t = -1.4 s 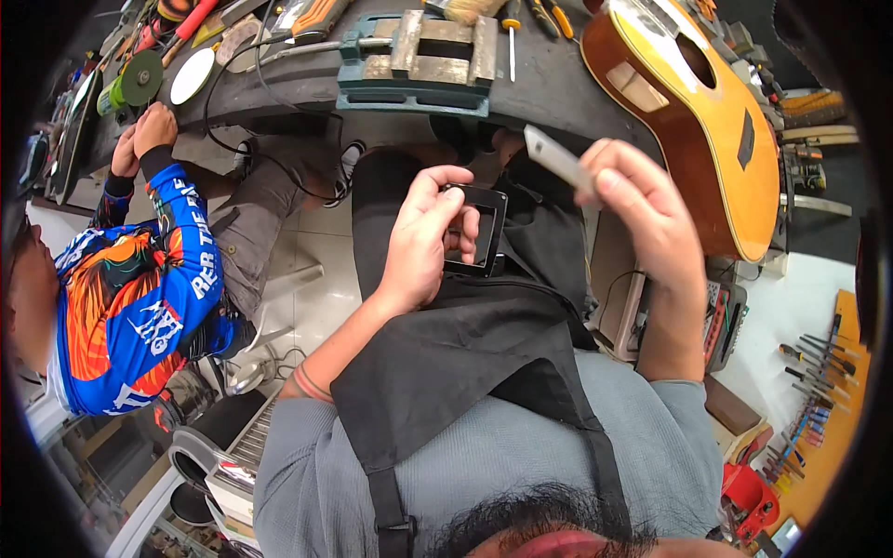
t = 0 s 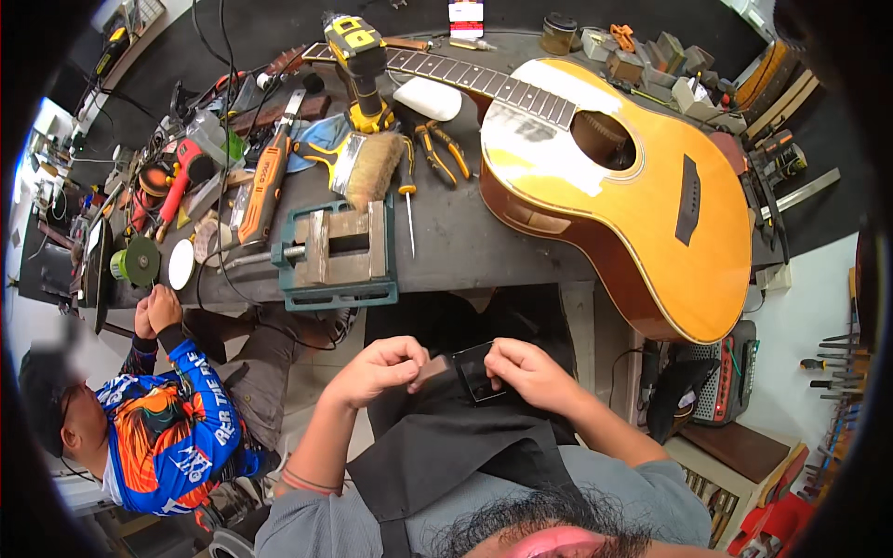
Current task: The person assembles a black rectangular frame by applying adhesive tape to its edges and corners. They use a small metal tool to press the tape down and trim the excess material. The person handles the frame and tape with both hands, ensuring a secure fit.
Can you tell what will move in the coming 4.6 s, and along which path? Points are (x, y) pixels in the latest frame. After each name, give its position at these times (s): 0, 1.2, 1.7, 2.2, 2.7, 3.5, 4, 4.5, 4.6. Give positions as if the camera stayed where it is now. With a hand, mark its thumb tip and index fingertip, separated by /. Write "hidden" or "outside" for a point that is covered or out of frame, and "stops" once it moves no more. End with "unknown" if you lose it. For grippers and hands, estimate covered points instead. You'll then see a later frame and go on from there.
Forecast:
black rectangular plastic frame: (480, 372) (447, 370) (454, 375) (442, 378) (442, 387) (452, 394) stops
small metal blade: (433, 368) hidden (459, 363) (450, 364) (450, 371) (461, 380) stops
left hand: (420, 366)/(418, 375) (399, 350)/(401, 346) (442, 367)/(445, 363) (447, 368)/(442, 353) (456, 375)/(448, 359) (468, 382)/(460, 369) stops
right hand: (490, 355)/(489, 372) (474, 360)/(455, 349) (469, 369)/(454, 330) (453, 373)/(433, 331) (454, 381)/(441, 352) (465, 382)/(460, 363) stops

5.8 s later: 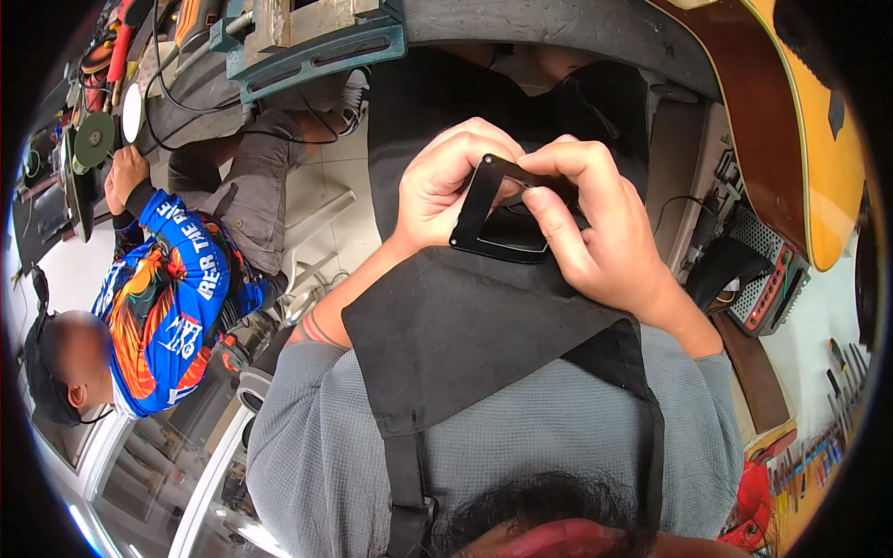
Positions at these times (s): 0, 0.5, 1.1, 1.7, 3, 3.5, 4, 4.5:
black rectangular plastic frame: (508, 209) (507, 218) (499, 198) (496, 202) (518, 212) (516, 214) (530, 210) (524, 204)
left hand: (523, 183)/(514, 178) (525, 187)/(512, 181) (506, 170)/(493, 165) (510, 175)/(494, 168) (526, 176)/(515, 177) stops
right hand: (531, 196)/(523, 158) (528, 199)/(503, 137) (521, 173)/(517, 148) (516, 172)/(489, 128) (539, 182)/(540, 173) (538, 185)/(539, 177) (552, 186)/(541, 168) (545, 183)/(534, 147)

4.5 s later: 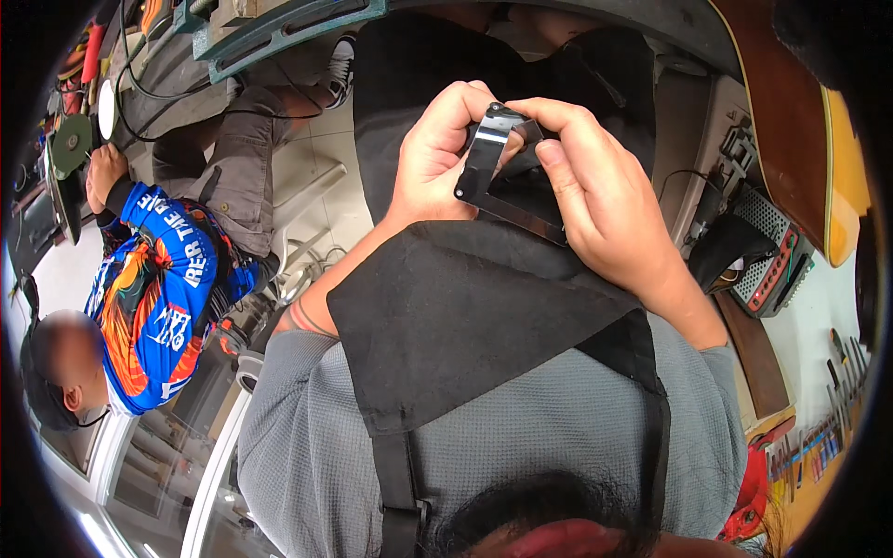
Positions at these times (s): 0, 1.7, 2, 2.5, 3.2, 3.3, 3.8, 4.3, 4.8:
black rectangular plastic frame: (515, 173) (517, 193) (519, 199) (513, 199) (513, 200) (515, 199) (525, 204) stops
left hand: (521, 140)/(506, 137) (516, 163)/(513, 159) (516, 168)/(512, 161) (532, 187)/(515, 157) (528, 190)/(517, 158) (529, 188)/(518, 160) (532, 182)/(523, 163) (542, 185)/(518, 164) (537, 177)/(512, 160)
right hand: (539, 148)/(526, 109) (536, 175)/(548, 157) (539, 187)/(541, 156) (543, 193)/(532, 148) (539, 189)/(541, 167) (537, 190)/(544, 170) (542, 195)/(555, 175) (541, 194)/(553, 175) (535, 190)/(560, 174)

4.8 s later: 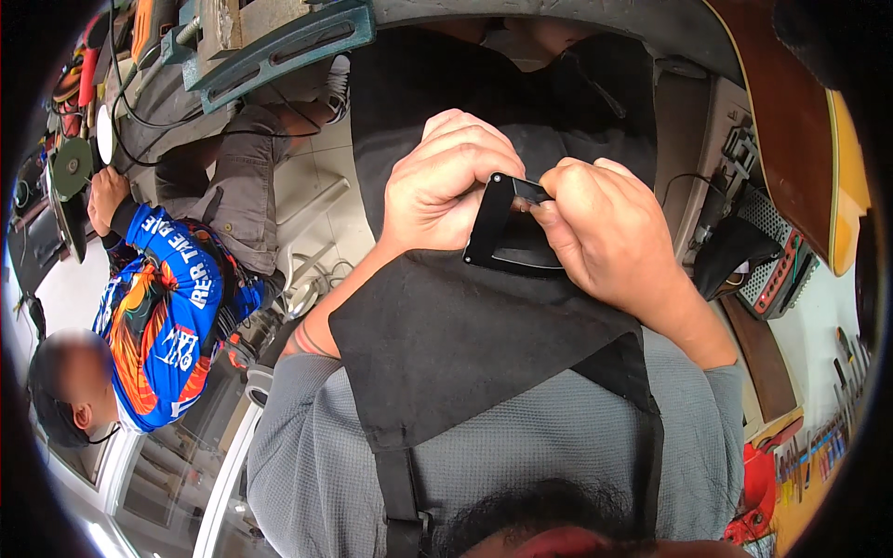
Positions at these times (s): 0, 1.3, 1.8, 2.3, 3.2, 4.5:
black rectangular plastic frame: (519, 225) (564, 99) (562, 57) (545, 58) (571, 141) (450, 203)
small metal blade: hidden hidden (419, 131) (406, 131) (388, 160) (465, 191)
left hand: (533, 199)/(507, 184) (455, 154)/(442, 154) (430, 158)/(430, 154) (417, 162)/(417, 155) (372, 155)/(378, 149) (458, 200)/(451, 190)
right hand: (532, 213)/(556, 197) (605, 99)/(569, 74) (611, 127)/(561, 25) (586, 98)/(542, 26) (595, 128)/(546, 105) (503, 204)/(466, 127)

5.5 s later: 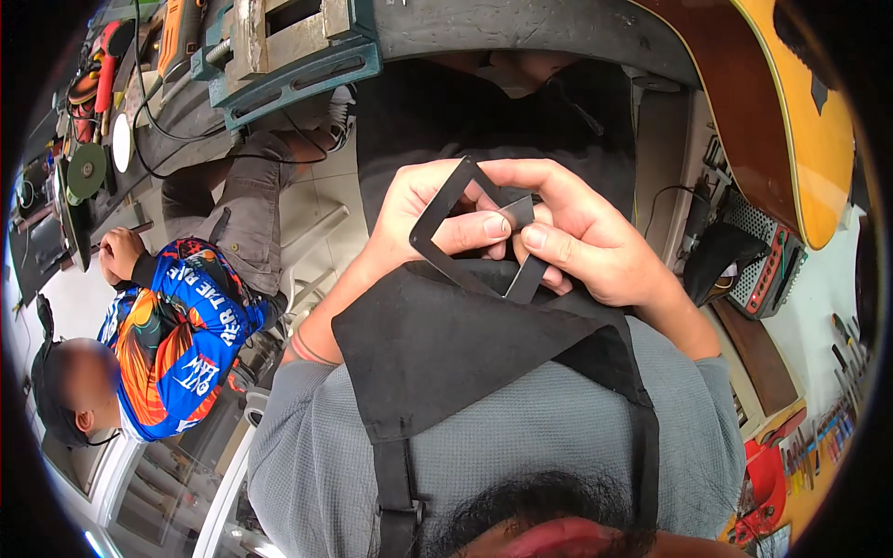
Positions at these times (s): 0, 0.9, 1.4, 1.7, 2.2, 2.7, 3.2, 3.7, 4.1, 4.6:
black rectangular plastic frame: (486, 232) (493, 237) (504, 243) (515, 248) (523, 254) (523, 254) (523, 254) (522, 253) (521, 253) (511, 248)
small metal blade: (513, 216) (520, 216) (524, 212) (533, 215) (527, 209) (527, 211) (538, 223) (537, 219) (524, 207) (521, 206)
left hand: (503, 222)/(499, 218) (508, 225)/(502, 220) (512, 218)/(505, 219) (521, 219)/(513, 221) (515, 217)/(505, 216) (516, 222)/(508, 218) (527, 229)/(513, 228) (521, 221)/(509, 221) (513, 217)/(505, 214) (503, 212)/(495, 208)
right hand: (523, 225)/(483, 173) (532, 229)/(485, 167) (543, 238)/(497, 175) (562, 249)/(510, 183) (565, 247)/(515, 190) (568, 243)/(520, 203) (568, 242)/(525, 214) (566, 240)/(525, 211) (566, 241)/(524, 210) (556, 240)/(516, 206)

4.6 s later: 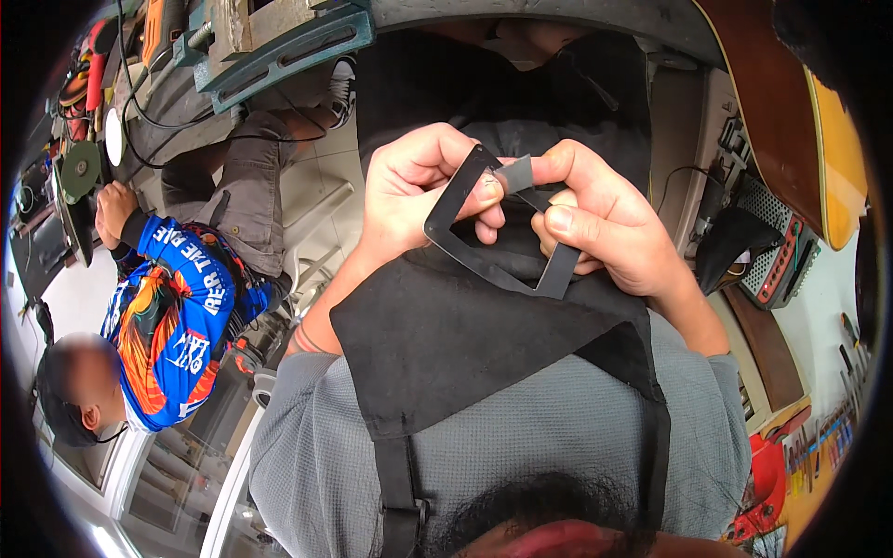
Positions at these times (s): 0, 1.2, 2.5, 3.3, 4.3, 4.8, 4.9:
black rectangular plastic frame: (502, 222) (501, 224) (497, 186) (526, 158) (531, 175) (540, 178) (539, 174)
small metal blade: (513, 176) (504, 175) (463, 169) hidden (426, 155) (440, 161) (434, 158)
left hand: (493, 183)/(485, 178) (489, 186)/(479, 179) (464, 171)/(456, 172) (371, 148)/(390, 151) (430, 151)/(434, 154) (439, 160)/(442, 162) (433, 155)/(437, 156)
right hand: (552, 212)/(509, 176) (550, 210)/(508, 176) (543, 187)/(516, 124) (569, 154)/(538, 110) (536, 139)/(537, 144) (541, 152)/(550, 159) (549, 147)/(539, 154)

